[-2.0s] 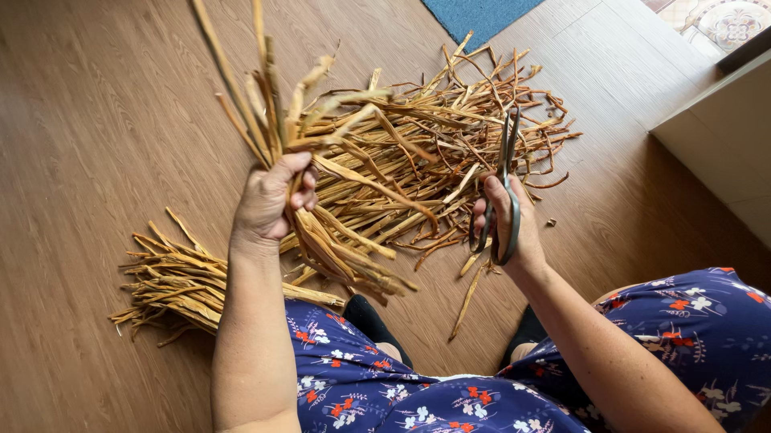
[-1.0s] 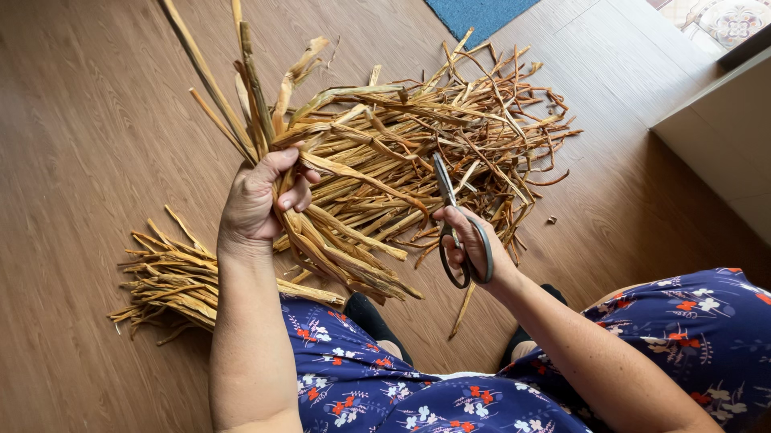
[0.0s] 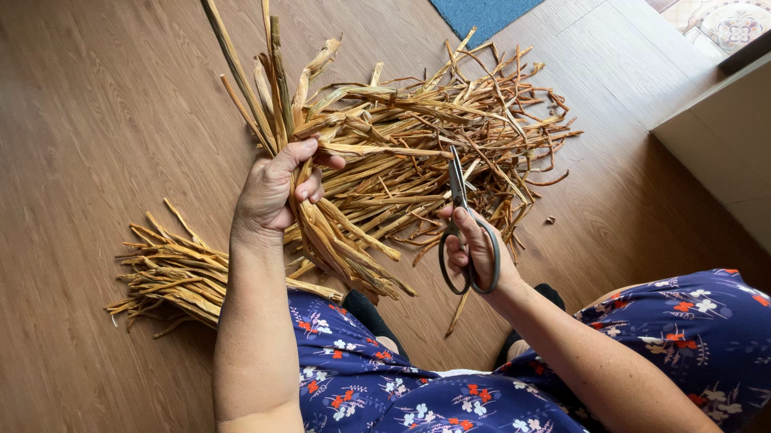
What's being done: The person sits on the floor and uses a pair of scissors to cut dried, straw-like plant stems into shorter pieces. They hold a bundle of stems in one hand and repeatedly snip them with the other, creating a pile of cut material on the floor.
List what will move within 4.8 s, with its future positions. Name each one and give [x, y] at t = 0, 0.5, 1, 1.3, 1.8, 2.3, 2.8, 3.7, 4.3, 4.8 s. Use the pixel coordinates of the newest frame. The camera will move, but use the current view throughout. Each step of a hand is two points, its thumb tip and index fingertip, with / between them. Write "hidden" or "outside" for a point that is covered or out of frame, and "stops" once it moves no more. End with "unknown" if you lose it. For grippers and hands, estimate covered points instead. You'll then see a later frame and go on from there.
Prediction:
dark-handled metal scissors: [461, 219] [450, 216] [451, 210] [450, 200] [435, 198] [604, 134] [508, 144] [538, 174] [538, 158] [518, 161]
bundle of dried stems: [299, 162] [294, 158] [318, 180] [314, 168] [387, 170] [515, 176] [209, 234] [221, 324] [193, 309] hidden
left hand: [307, 143]/[323, 137] [292, 132]/[308, 128] [326, 164]/[342, 158] [321, 137]/[333, 131] [390, 123]/[407, 111] [507, 264]/[502, 193] [209, 205]/[229, 198] [268, 320]/[224, 344] [283, 257]/[244, 244] [310, 217]/[305, 171]
right hand: [461, 212]/[445, 217] [448, 209]/[432, 216] [443, 198]/[429, 203] [426, 212]/[435, 187] [397, 224]/[409, 180] [589, 105]/[574, 94] [529, 120]/[500, 136] [538, 146]/[529, 141] [539, 149]/[526, 155] [517, 158]/[501, 149]

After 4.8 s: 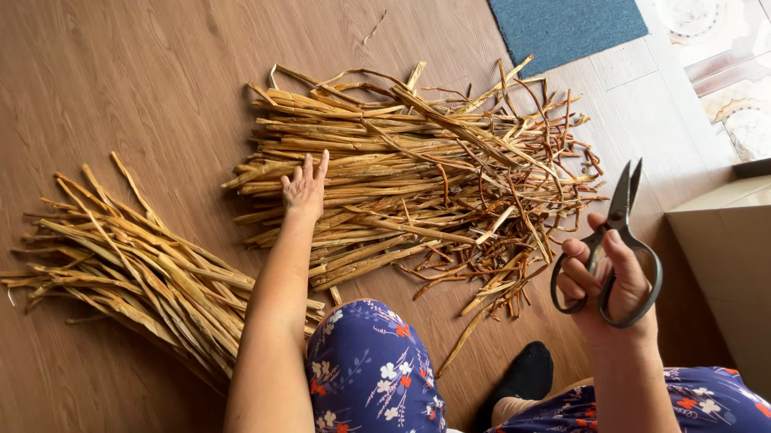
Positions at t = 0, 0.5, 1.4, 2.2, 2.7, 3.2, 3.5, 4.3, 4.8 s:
dark-handled metal scissors: [614, 241] [611, 236] outside [729, 301] [551, 277] [544, 277] [577, 283] [619, 330] [680, 285]
bundle of dried stems: [367, 174] [356, 184] [411, 149] [402, 173] [453, 214] [487, 229] [521, 261] [526, 235] [469, 235]
left hand: [315, 202]/[323, 150] [332, 211]/[317, 187] [359, 166]/[353, 140] [423, 162]/[436, 163] [484, 201]/[477, 193] [505, 211]/[487, 205] [475, 233]/[539, 199] [537, 277]/[535, 245] [505, 267]/[503, 263]
right hand: [616, 239]/[594, 218] [612, 234]/[593, 214] outside [695, 303]/[690, 262] [535, 285]/[527, 256] [508, 305]/[512, 258] [537, 299]/[520, 259] [621, 276]/[536, 274] [680, 288]/[651, 253]

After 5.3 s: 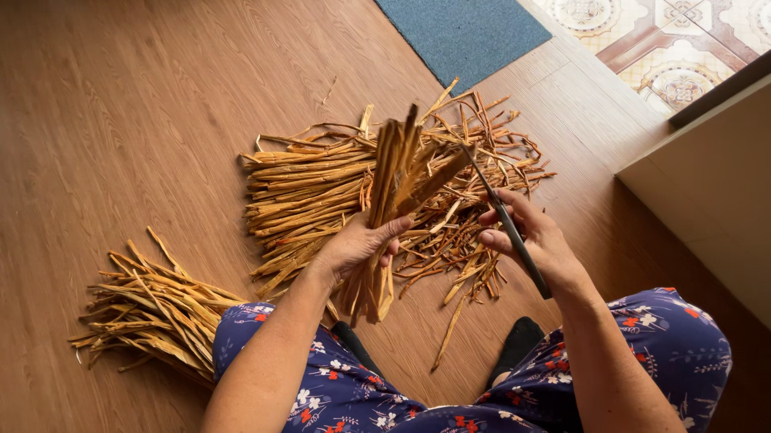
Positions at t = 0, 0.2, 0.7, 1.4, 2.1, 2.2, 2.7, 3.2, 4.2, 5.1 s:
dark-handled metal scissors: [506, 219] [504, 221] [517, 197] [537, 179] [494, 220] [488, 220] [493, 219] [504, 221] [487, 227] [482, 224]
bundle of dried stems: [388, 210] [391, 212] [405, 215] [424, 224] [370, 197] [371, 197] [375, 207] [386, 212] [374, 213] [381, 208]
left hand: [408, 221]/[403, 227] [410, 229]/[404, 229] [429, 233]/[425, 230] [436, 269]/[441, 244] [386, 211]/[386, 214] [389, 215]/[386, 222] [390, 225]/[391, 224] [395, 236]/[392, 233] [386, 227]/[383, 221] [385, 224]/[384, 191]
right hand: [486, 237]/[490, 196] [479, 237]/[482, 204] [476, 224]/[497, 189] [498, 199]/[524, 171] [468, 236]/[477, 207] [465, 235]/[475, 206] [471, 234]/[475, 219] [477, 237]/[483, 199] [463, 243]/[475, 227] [457, 235]/[474, 223]

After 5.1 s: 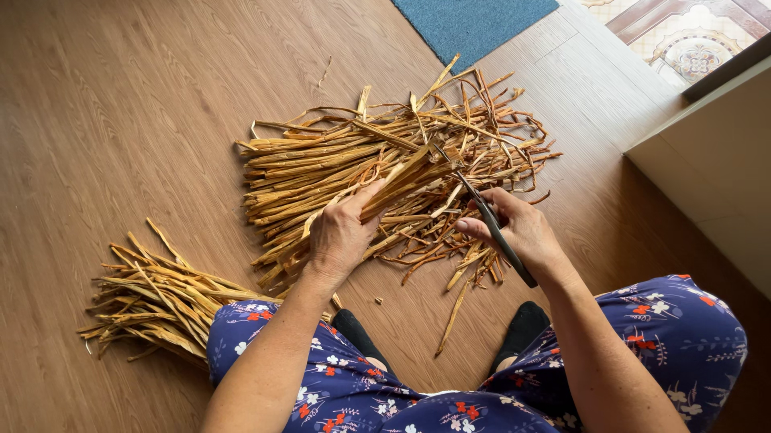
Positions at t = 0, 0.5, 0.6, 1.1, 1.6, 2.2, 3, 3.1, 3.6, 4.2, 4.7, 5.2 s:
dark-handled metal scissors: [485, 212] [488, 213] [488, 211] [503, 207] [486, 209] [485, 211] [481, 213] [484, 214] [510, 198] [495, 211] [521, 193] [526, 189]
bundle of dried stems: [379, 198] [388, 210] [388, 210] [383, 196] [382, 199] [383, 197] [389, 205] [389, 205] [364, 187] [371, 199] [374, 203] [382, 216]
left hand: [384, 214]/[382, 180] [405, 231]/[406, 178] [412, 232]/[408, 179] [388, 211]/[392, 170] [383, 217]/[389, 170] [392, 213]/[390, 171] [397, 224]/[398, 177] [398, 224]/[397, 179] [374, 203]/[377, 212] [382, 216]/[381, 216] [386, 222]/[387, 222] [397, 248]/[403, 233]
right hand: [460, 225]/[477, 211] [460, 222]/[476, 209] [463, 223]/[478, 207] [472, 213]/[480, 207] [456, 239]/[476, 195] [462, 234]/[473, 211] [455, 231]/[470, 204] [457, 227]/[468, 204] [482, 210]/[492, 184] [467, 228]/[479, 204] [492, 203]/[498, 179] [497, 209]/[507, 164]

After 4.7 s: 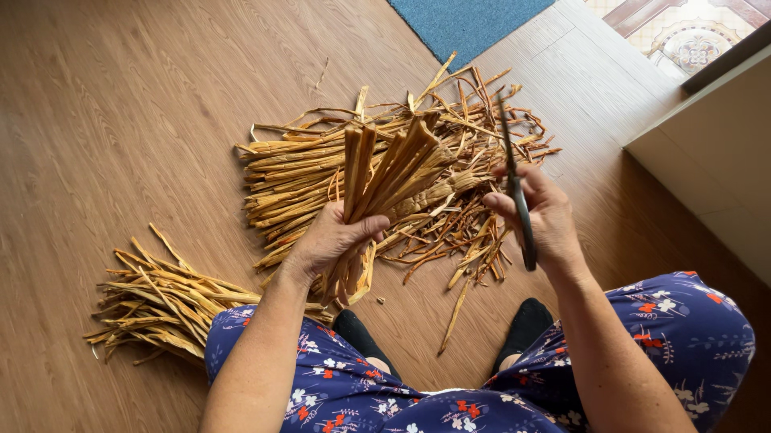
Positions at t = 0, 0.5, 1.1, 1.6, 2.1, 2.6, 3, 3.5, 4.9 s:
dark-handled metal scissors: [517, 188] [522, 184] [464, 221] [507, 203] [482, 219] [513, 191] [498, 212] [466, 190] [443, 270]
bundle of dried stems: [371, 202] [379, 215] [379, 221] [374, 218] [377, 224] [371, 215] [368, 207] [437, 208] [300, 205]
left hand: [384, 221]/[384, 220] [395, 246]/[401, 231] [399, 247]/[403, 226] [385, 244]/[393, 224] [389, 249]/[395, 233] [384, 232]/[389, 223] [387, 223]/[388, 214] [453, 230]/[449, 211] [219, 117]/[235, 100]
right hand: [488, 199]/[494, 174] [493, 204]/[502, 159] [451, 259]/[455, 199] [481, 222]/[489, 172] [465, 253]/[472, 198] [488, 205]/[494, 177] [468, 212]/[479, 174] [421, 225]/[456, 169] [423, 297]/[419, 253]

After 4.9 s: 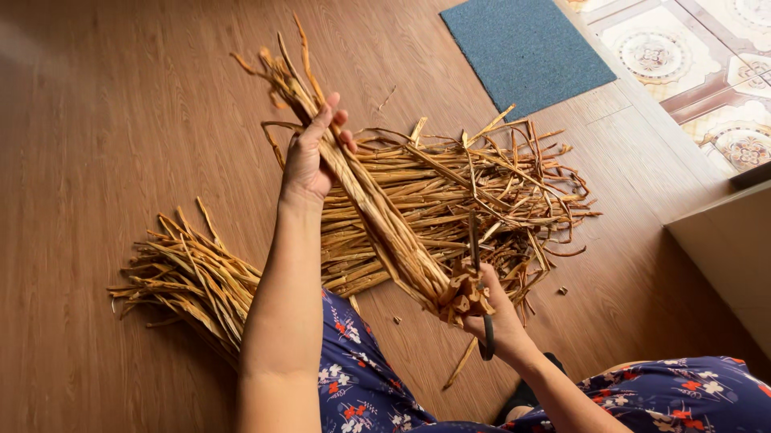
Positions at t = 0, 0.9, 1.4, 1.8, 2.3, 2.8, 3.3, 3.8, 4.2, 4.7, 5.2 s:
dark-handled metal scissors: [481, 291] [529, 250] [550, 246] [502, 265] [491, 269] [552, 250] [561, 244] [539, 253] [550, 262] [525, 251] [518, 266]
bundle of dried stems: [367, 198] [400, 198] [415, 210] [421, 217] [425, 221] [435, 223] [421, 232] [418, 242] [388, 213] [381, 232] [365, 207]
left hand: [325, 108]/[339, 98] [422, 204]/[434, 205] [439, 212]/[434, 226] [440, 196]/[448, 219] [444, 190]/[450, 227] [452, 230]/[452, 237] [439, 240]/[428, 251] [435, 254]/[422, 265] [390, 221]/[406, 219] [384, 241]/[397, 245] [360, 214]/[377, 207]
right hand: [456, 313]/[461, 270] [512, 260]/[506, 225] [531, 255]/[531, 232] [483, 284]/[491, 247] [475, 289]/[484, 253] [527, 259]/[532, 229] [537, 250]/[537, 232] [518, 262]/[516, 242] [532, 262]/[521, 247] [512, 258]/[502, 249] [509, 267]/[495, 256]

